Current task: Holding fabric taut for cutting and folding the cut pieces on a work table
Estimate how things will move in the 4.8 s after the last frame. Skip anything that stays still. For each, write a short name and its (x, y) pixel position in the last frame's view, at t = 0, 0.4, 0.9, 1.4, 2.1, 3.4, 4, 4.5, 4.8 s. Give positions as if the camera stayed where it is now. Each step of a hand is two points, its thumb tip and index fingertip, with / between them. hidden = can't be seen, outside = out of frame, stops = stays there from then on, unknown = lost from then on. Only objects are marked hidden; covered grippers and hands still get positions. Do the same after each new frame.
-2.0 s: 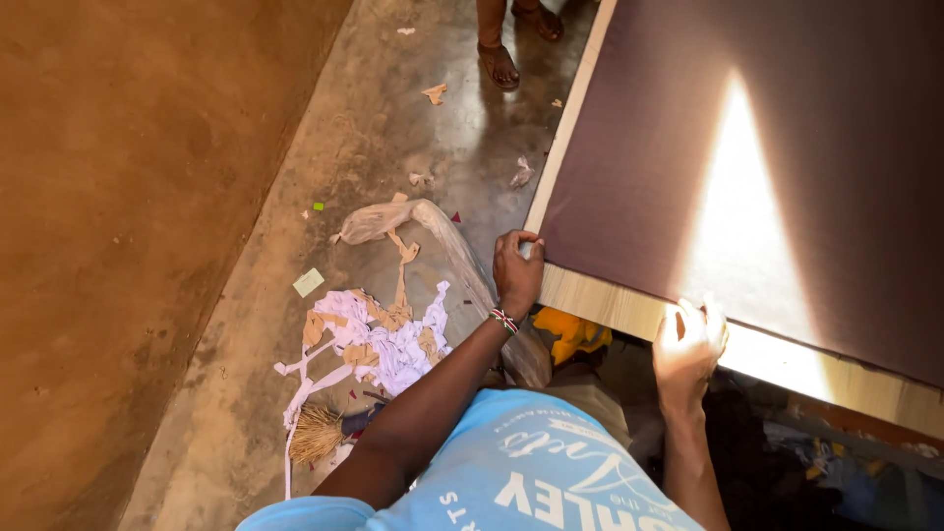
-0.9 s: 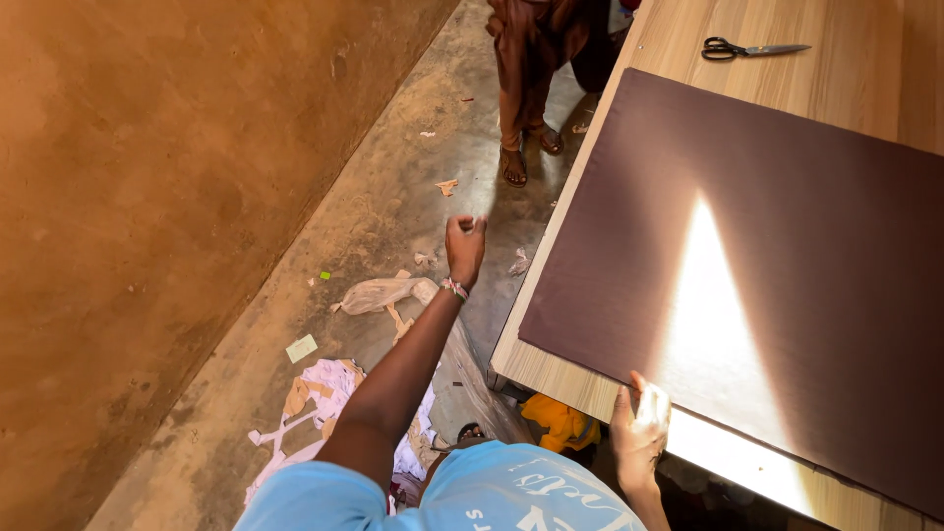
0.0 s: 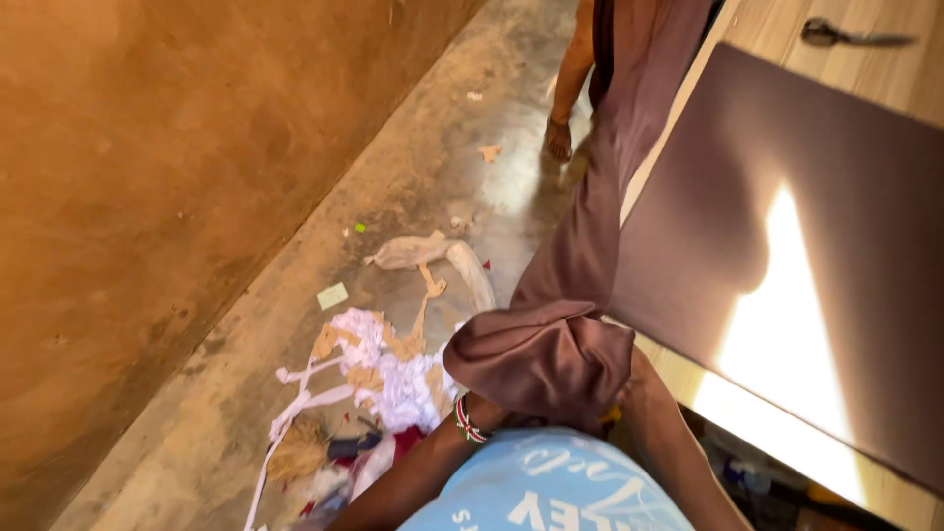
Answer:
brown satin fabric: (561, 317) (592, 246) (516, 263) (544, 245) (590, 261) (586, 240) (574, 256) (576, 247) (596, 252)
left hand: (505, 320)/(506, 288) (391, 353)/(403, 316) (410, 323)/(377, 293) (449, 313)/(445, 299) (577, 304)/(555, 307) (521, 328)/(527, 326) (559, 369)/(555, 365) (550, 375)/(542, 397) (550, 383)/(560, 391)
right hand: (629, 284)/(582, 281) (720, 332)/(688, 297) (623, 453)/(611, 437) (602, 455)/(608, 479) (555, 423)/(582, 443) (620, 375)/(627, 399) (575, 391)/(583, 413) (547, 410)/(556, 407) (564, 443)/(557, 438)

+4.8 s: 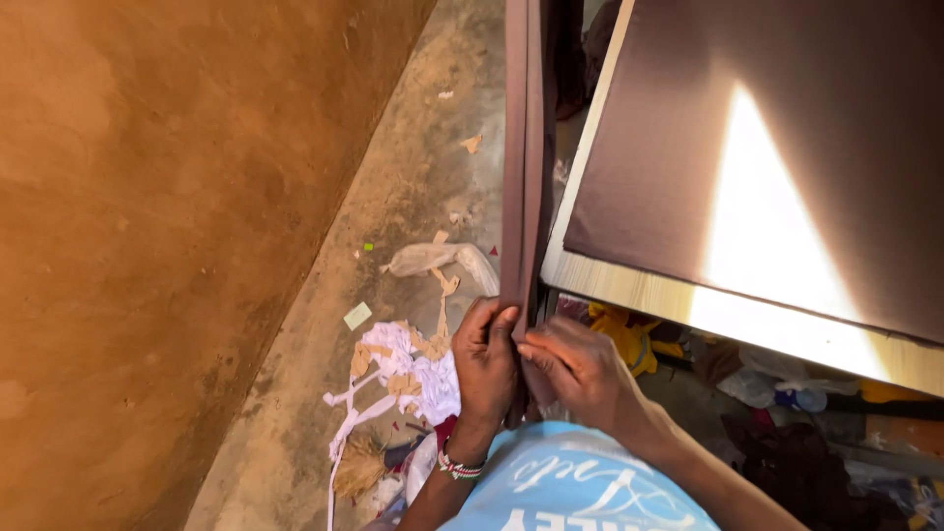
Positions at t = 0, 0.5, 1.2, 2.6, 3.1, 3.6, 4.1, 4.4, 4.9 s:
brown satin fabric: (525, 177) (534, 232) (532, 266) (192, 230) (248, 205) (441, 166) (824, 139) (808, 136) (826, 160)
left hand: (511, 304)/(521, 309) (551, 356)/(546, 364) (530, 375)/(536, 363) (203, 146)/(220, 159) unknown
right hand: (524, 347)/(521, 347) (558, 387)/(564, 382) (547, 399)/(543, 400) (448, 351)/(430, 368) (512, 382)/(511, 382) (662, 365)/(663, 342) outside outside outside

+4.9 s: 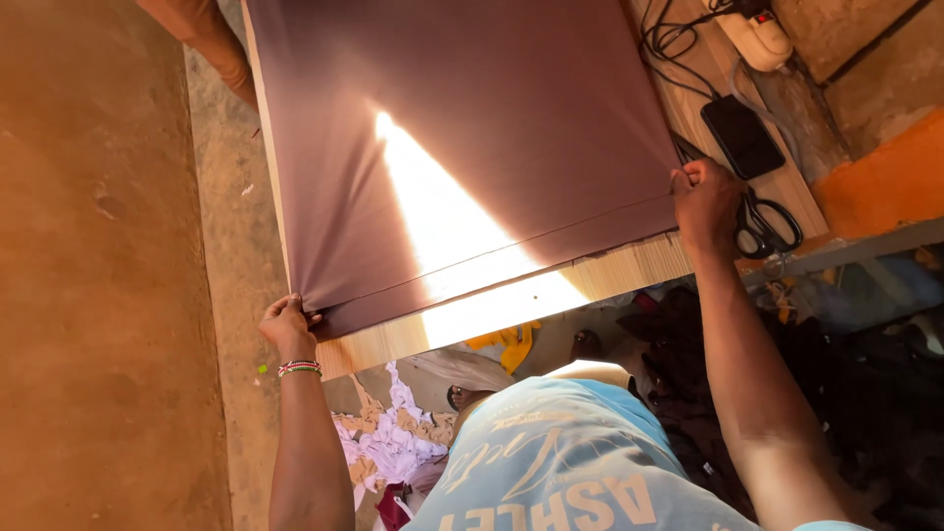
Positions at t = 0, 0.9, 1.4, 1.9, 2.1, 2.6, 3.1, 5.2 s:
brown satin fabric: (457, 148) (485, 186) (483, 184) (482, 156) (477, 150) (464, 141) (418, 112) (418, 112)
left hand: (295, 295)/(292, 298) (309, 322)/(304, 322) (309, 323)/(306, 323) (310, 325)/(308, 326) (309, 325)/(309, 326) (274, 281)/(265, 266) (140, 355)/(155, 264) (334, 301)/(310, 275)
right hand: (673, 177)/(684, 175) (701, 209)/(702, 208) (703, 210)/(706, 213) (700, 212)/(707, 210) (693, 212)/(705, 206) (697, 215)/(706, 210) (694, 208)/(700, 208) unknown

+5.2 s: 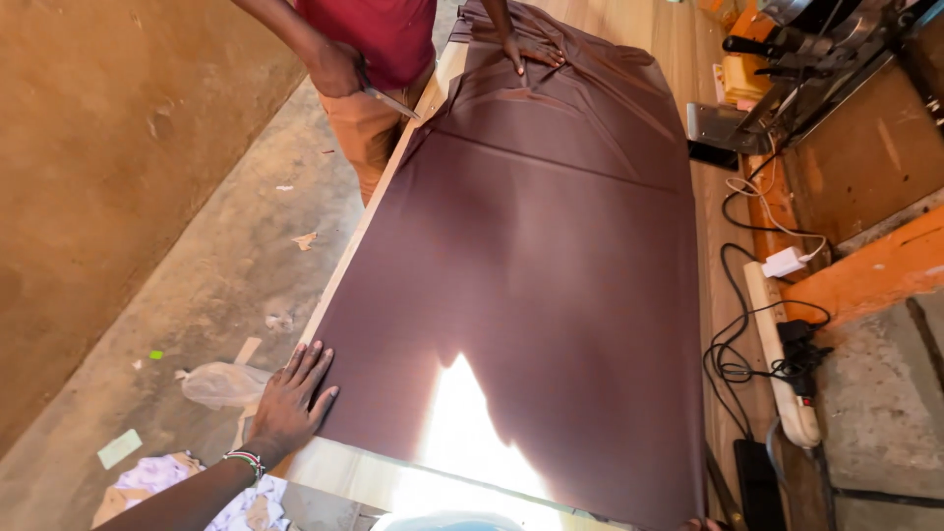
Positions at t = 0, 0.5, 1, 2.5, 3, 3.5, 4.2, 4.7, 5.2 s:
brown satin fabric: (524, 288) (524, 288) (524, 288) (524, 288) (524, 288) (524, 288) (527, 271) (539, 287) (539, 302)

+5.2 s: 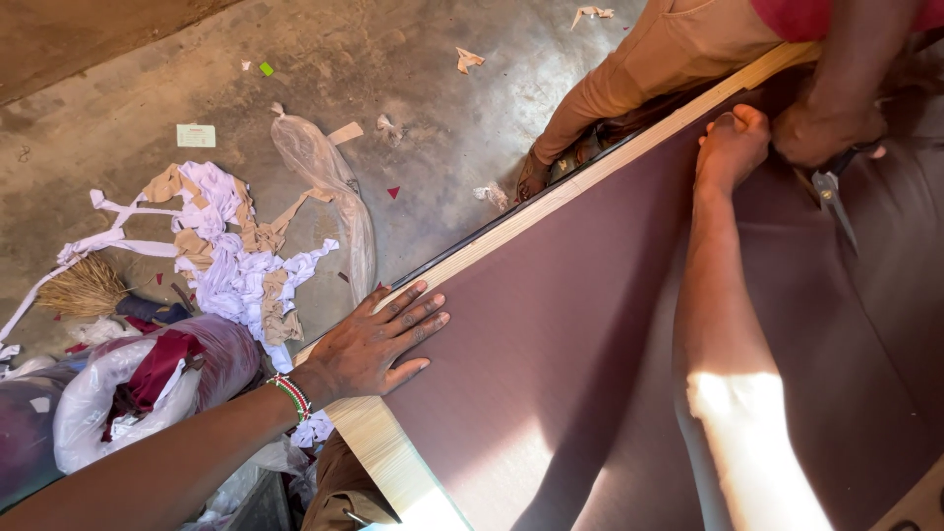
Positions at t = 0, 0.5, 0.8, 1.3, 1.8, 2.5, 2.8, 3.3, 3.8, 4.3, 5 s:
brown satin fabric: (642, 347) (650, 423) stops
right hand: (731, 118)/(740, 110) (632, 218)/(641, 201) (556, 493)/(549, 475) outside outside outside outside outside outside outside (497, 520)/(503, 509)

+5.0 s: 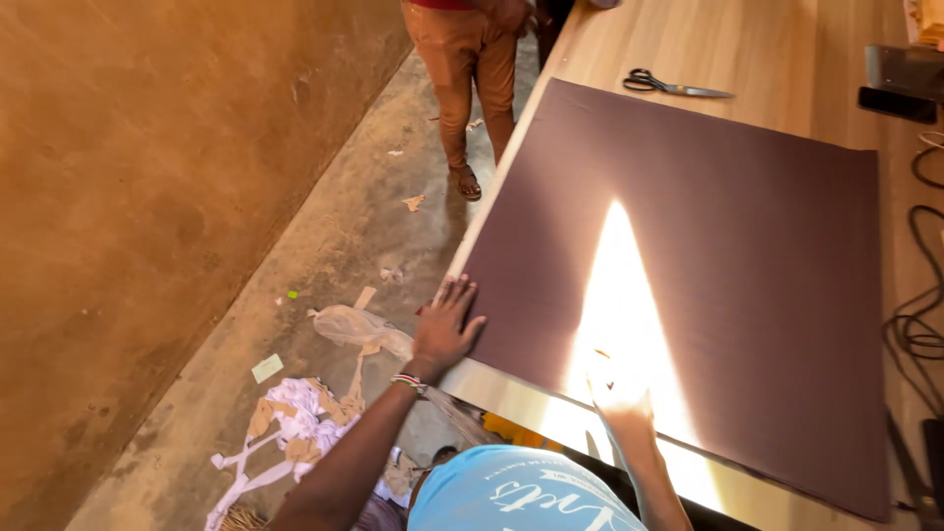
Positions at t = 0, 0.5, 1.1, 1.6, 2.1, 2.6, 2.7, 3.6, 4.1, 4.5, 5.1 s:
brown satin fabric: outside outside outside outside (459, 242) (386, 292) (367, 329) (441, 280) (408, 294) (409, 278) (394, 237)
left hand: (484, 316)/(474, 283) (396, 320)/(398, 309) (357, 313)/(367, 305) (291, 253)/(320, 242) (458, 350)/(457, 343) (302, 355)/(306, 356) (247, 355)/(252, 368) (339, 289)/(341, 280) (398, 349)/(406, 339) (406, 340)/(397, 315) (373, 293)/(376, 295)
right hand: (599, 373)/(596, 363) (414, 394)/(419, 377) (444, 420)/(448, 405) (507, 340)/(496, 324) (459, 316)/(454, 296) (411, 422)/(413, 406) (441, 426)/(443, 418) (491, 498)/(487, 453) (366, 444)/(371, 429) (364, 421)/(373, 422) (388, 411)/(404, 412)

